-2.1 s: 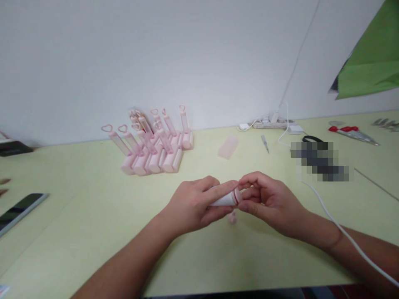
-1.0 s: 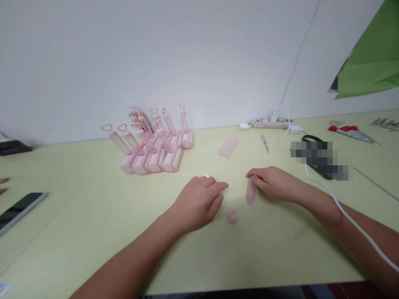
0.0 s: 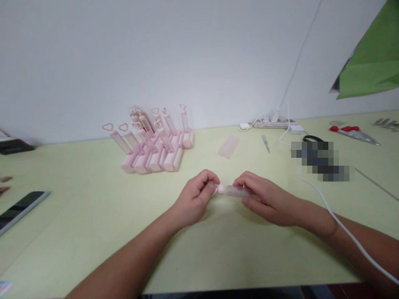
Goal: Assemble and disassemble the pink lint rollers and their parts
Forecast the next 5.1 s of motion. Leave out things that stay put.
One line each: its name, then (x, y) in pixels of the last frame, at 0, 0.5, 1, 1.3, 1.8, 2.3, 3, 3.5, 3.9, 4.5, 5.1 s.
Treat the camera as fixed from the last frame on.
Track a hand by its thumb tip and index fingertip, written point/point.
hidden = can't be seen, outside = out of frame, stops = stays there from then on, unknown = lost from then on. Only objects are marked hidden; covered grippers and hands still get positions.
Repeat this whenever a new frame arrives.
pink lint roller head with white roll: (205, 178) (205, 178) (205, 178) (205, 178) (206, 183) (206, 187) (215, 194) (215, 194) (216, 194) (220, 195) (224, 199)
translucent pink handle tube: (238, 192) (240, 192) (239, 200) (239, 201) (243, 186) (252, 188) (242, 202) (240, 201) (238, 201) (237, 202) (242, 206)
pink heart-loop handle cap: (219, 189) (225, 191) (226, 200) (226, 200) (216, 184) (242, 209) hidden hidden hidden hidden hidden
left hand: (217, 184)/(219, 188) (225, 190)/(224, 197) (226, 196)/(220, 209) (226, 199)/(220, 211) (220, 180)/(214, 196) (212, 194)/(203, 177) (222, 194)/(223, 185) (221, 192)/(223, 184) (223, 195)/(223, 180) (226, 198)/(226, 179) (233, 202)/(229, 185)
right hand: (246, 202)/(235, 194) (241, 203)/(234, 192) (240, 210)/(232, 199) (240, 211)/(231, 200) (245, 198)/(238, 179) (245, 182)/(248, 181) (237, 212)/(231, 199) (241, 211)/(230, 203) (237, 211)/(230, 200) (236, 213)/(238, 212) (238, 214)/(247, 220)

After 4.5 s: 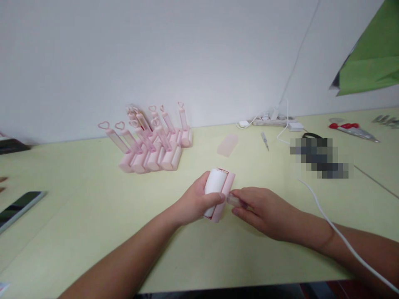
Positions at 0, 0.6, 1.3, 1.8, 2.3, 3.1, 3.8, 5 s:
pink lint roller head with white roll: (219, 194) (223, 198) (211, 185) (219, 194) (217, 192) (216, 191) (222, 195) (225, 198)
translucent pink handle tube: (236, 201) (241, 205) (245, 195) (240, 203) (255, 215) (239, 200) (241, 202) (241, 203)
left hand: (225, 197)/(224, 178) (231, 201)/(228, 184) (219, 186)/(216, 176) (225, 196)/(224, 179) (224, 195)/(223, 179) (222, 190)/(223, 178) (228, 195)/(227, 178) (232, 196)/(226, 180)
right hand: (235, 212)/(237, 211) (237, 213)/(246, 219) (240, 205)/(251, 208) (236, 201)/(238, 214) (235, 198)/(235, 206) (240, 205)/(233, 196) (240, 207)/(240, 198) (240, 209)/(241, 206)

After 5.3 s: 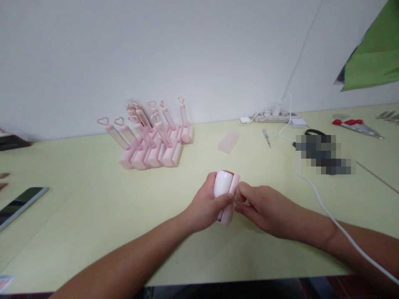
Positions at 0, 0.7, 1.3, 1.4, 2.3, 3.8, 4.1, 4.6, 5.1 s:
pink lint roller head with white roll: (226, 196) (214, 186) (221, 189) (222, 191) (213, 183) (220, 197) (221, 185) (224, 175) (229, 174)
translucent pink handle tube: (242, 202) (242, 193) (241, 197) (240, 198) (246, 196) (244, 199) (243, 191) (254, 201) (256, 199)
translucent pink roller cover: (229, 141) (229, 141) (229, 141) (229, 141) (229, 141) (229, 141) (231, 138) (213, 160) (223, 168)
left hand: (234, 196)/(228, 179) (225, 188)/(218, 168) (229, 194)/(224, 172) (230, 194)/(224, 173) (219, 183)/(217, 165) (220, 149)/(215, 147) (236, 147)/(227, 133) (205, 169)/(209, 159) (219, 176)/(225, 171)
right hand: (239, 208)/(240, 204) (238, 202)/(239, 193) (238, 200)/(238, 206) (239, 200)/(236, 205) (240, 200)/(237, 206) (239, 220)/(233, 208) (239, 205)/(235, 198) (235, 191)/(234, 192) (237, 180)/(237, 189)

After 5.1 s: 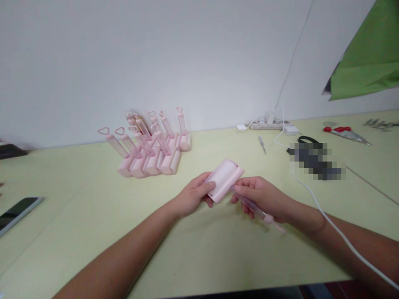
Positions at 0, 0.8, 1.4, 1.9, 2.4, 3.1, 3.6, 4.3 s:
pink lint roller head with white roll: (225, 181) (224, 177) (230, 137) (229, 130) stops
translucent pink handle tube: (251, 205) (225, 169) (233, 122) (230, 118) stops
pink heart-loop handle cap: (274, 223) (228, 157) (233, 108) (231, 106) stops
translucent pink roller cover: (219, 175) (223, 186) (227, 141) (225, 134) stops
pink lint roller frame with heart handle: (184, 136) (184, 136) (184, 136) (184, 136) (184, 136) (194, 146) (227, 154) (222, 168)
translucent pink roller cover: (185, 146) (185, 146) (185, 146) (185, 146) (185, 146) (189, 153) (223, 164) (207, 180)
white adhesive roll: hidden hidden hidden hidden hidden (190, 150) (224, 161) (213, 178)
left hand: (216, 183)/(222, 178) (199, 169)/(214, 185) (210, 182)/(212, 187) (210, 187)/(213, 190) (211, 188)/(212, 190) (209, 188)/(210, 191) (170, 162)/(171, 167) (206, 173)/(205, 169)
right hand: (233, 187)/(234, 196) (235, 190)/(228, 172) (228, 145)/(237, 140) (224, 138)/(235, 133) (189, 141)/(198, 133) (198, 149)/(200, 150) (236, 163)/(233, 159) (219, 172)/(219, 173)

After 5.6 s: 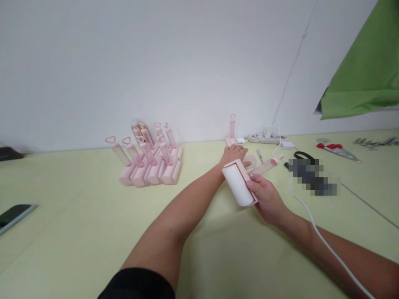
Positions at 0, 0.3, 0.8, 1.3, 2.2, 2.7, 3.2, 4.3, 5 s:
pink lint roller frame with heart handle: (248, 177) (244, 179) (211, 212) (220, 221) (219, 236) (223, 233) (227, 221) (229, 226) (229, 226)
white adhesive roll: (238, 185) (232, 185) (200, 198) (214, 204) (218, 219) (220, 213) (221, 203) (213, 191) (218, 187)
left hand: (247, 163)/(248, 154) (218, 163)/(222, 161) (210, 196)/(212, 196) (221, 214)/(223, 206) (220, 233)/(224, 226) (224, 227)/(227, 217) (227, 215)/(229, 204) (210, 202)/(214, 181) (214, 192)/(202, 181)
right hand: (245, 181)/(242, 180) (240, 185)/(238, 182) (236, 199)/(228, 196) (230, 207)/(227, 200) (235, 227)/(235, 213) (240, 221)/(239, 209) (239, 207)/(239, 201) (231, 195)/(229, 186) (233, 189)/(227, 183)

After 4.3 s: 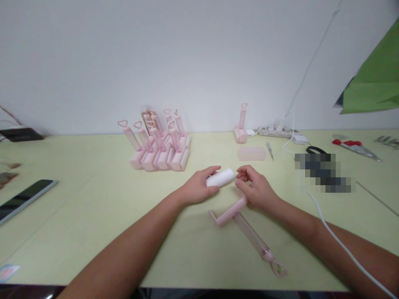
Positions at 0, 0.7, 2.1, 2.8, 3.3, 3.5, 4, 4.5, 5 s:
white adhesive roll: (220, 179) (226, 174) (223, 171) (233, 176) (275, 156) (281, 152) (277, 149) (272, 146) (267, 145)
round pink end cap: hidden (242, 178) (250, 168) (255, 171) (258, 173) stops
round pink end cap: hidden (208, 171) (206, 172) (215, 175) (217, 175) (222, 175) (249, 168) stops
left hand: (217, 189)/(221, 169) (222, 178)/(209, 168) (220, 177)/(206, 168) (228, 180)/(214, 172) (227, 180)/(221, 181) (229, 180)/(228, 176) (249, 172)/(249, 167) (250, 156)/(255, 148) (245, 154)/(252, 148)
right hand: (238, 184)/(236, 175) (241, 177)/(234, 172) (249, 171)/(249, 163) (244, 179)/(243, 168) (273, 151)/(288, 140) (278, 148)/(292, 137) (273, 154)/(279, 147) (269, 152)/(272, 147) (268, 153)/(268, 147)

